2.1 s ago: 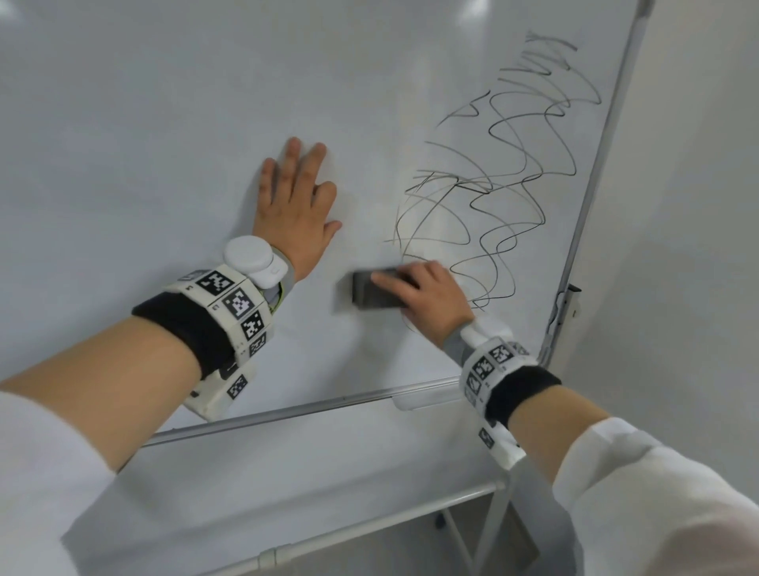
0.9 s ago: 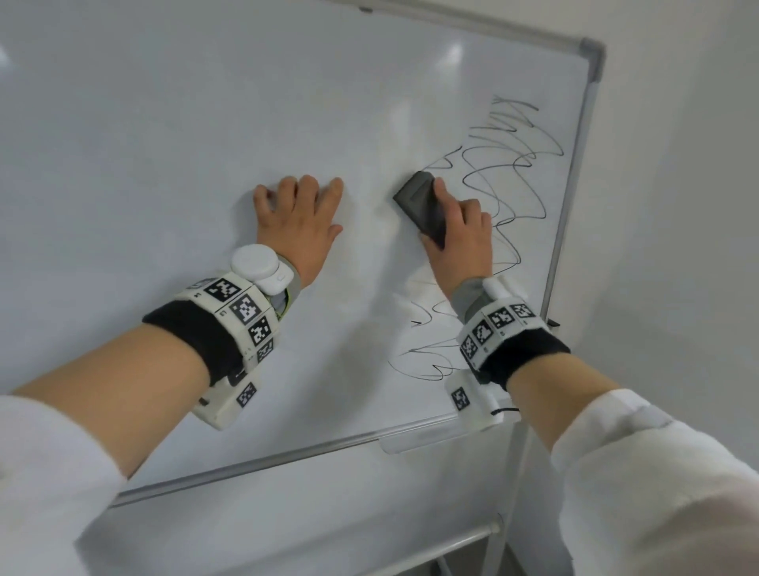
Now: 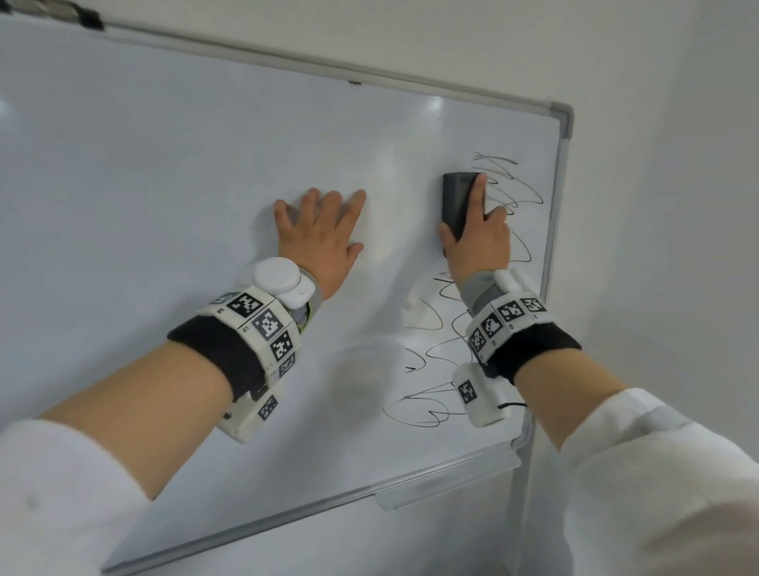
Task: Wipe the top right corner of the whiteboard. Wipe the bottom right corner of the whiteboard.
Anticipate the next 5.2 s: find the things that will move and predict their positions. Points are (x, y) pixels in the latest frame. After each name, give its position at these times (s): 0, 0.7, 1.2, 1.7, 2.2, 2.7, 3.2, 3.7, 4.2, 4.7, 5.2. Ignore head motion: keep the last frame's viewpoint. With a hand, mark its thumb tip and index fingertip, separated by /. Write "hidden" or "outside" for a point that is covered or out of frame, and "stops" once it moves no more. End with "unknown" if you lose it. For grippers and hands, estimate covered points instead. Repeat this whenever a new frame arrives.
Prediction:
dark gray whiteboard eraser: (463, 204) (455, 189) (484, 170) (489, 155) (528, 201) (515, 213) (535, 253) (540, 265) (529, 256) (475, 227) (463, 253)
left hand: (360, 240)/(358, 188) (387, 225)/(370, 193) (394, 225)/(400, 177) (395, 225)/(398, 176) (396, 226)/(398, 176) (396, 225)/(397, 177) (396, 227)/(396, 180) (395, 230)/(394, 186) (395, 230)/(394, 186) (394, 230)/(393, 190) (392, 243)/(391, 201)
right hand: (444, 223)/(484, 175) (448, 212)/(474, 159) (475, 190)/(508, 144) (481, 177)/(513, 129) (520, 221)/(553, 182) (504, 234)/(535, 197) (519, 267)/(556, 238) (525, 277)/(565, 255) (512, 267)/(551, 243) (467, 256)/(484, 212) (462, 285)/(470, 241)

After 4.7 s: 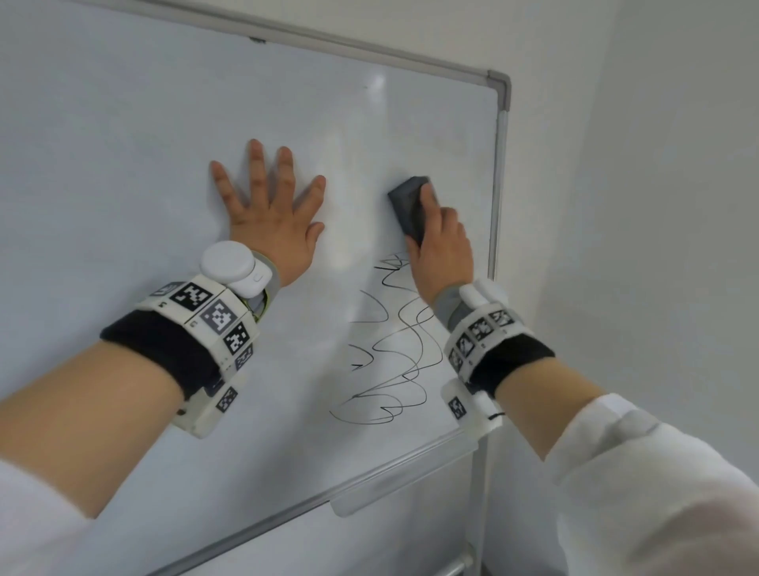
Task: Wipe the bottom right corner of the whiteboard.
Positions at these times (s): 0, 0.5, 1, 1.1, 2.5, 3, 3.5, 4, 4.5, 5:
dark gray whiteboard eraser: (414, 209) (404, 238) (431, 250) (413, 283) (399, 323) (355, 355) (348, 340) (350, 387) (353, 441) (371, 429)
left hand: (323, 216)/(318, 170) (321, 231)/(317, 183) (319, 274)/(317, 228) (317, 274)/(314, 230) (313, 294)/(310, 250) (310, 317)/(308, 274) (301, 326)/(302, 296) (297, 338)/(300, 308) (301, 357)/(305, 328) (297, 361)/(303, 332)
right hand: (408, 241)/(423, 192) (405, 272)/(409, 224) (431, 274)/(447, 234) (416, 306)/(423, 267) (396, 347)/(413, 307) (360, 378)/(367, 332) (356, 370)/(359, 312) (368, 411)/(352, 365) (374, 436)/(342, 417) (389, 424)/(358, 409)

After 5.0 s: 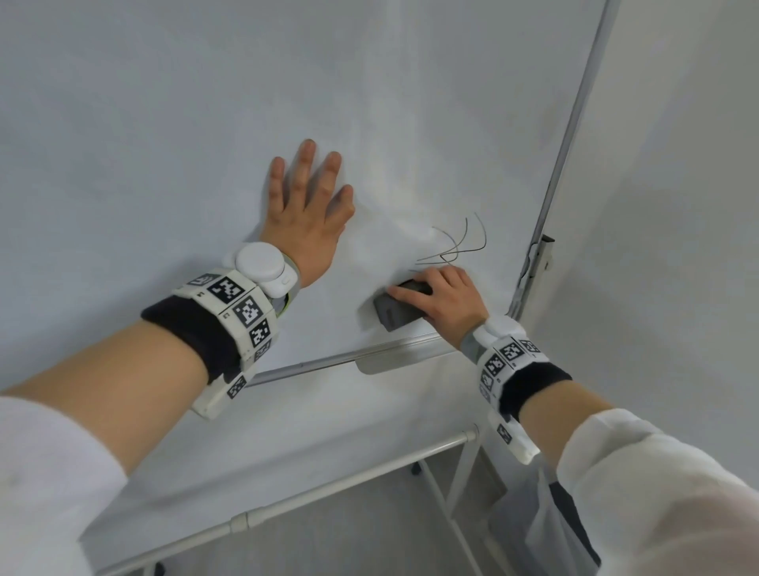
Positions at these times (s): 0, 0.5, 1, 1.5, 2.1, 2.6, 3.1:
dark gray whiteboard eraser: (403, 304) (418, 294) (456, 258) (452, 268) (402, 285) (399, 272) (416, 308)
right hand: (422, 303)/(393, 282) (431, 311)/(415, 269) (454, 276)/(462, 237) (442, 286)/(465, 252) (395, 305)/(418, 271) (381, 290)/(415, 260) (398, 313)/(420, 302)

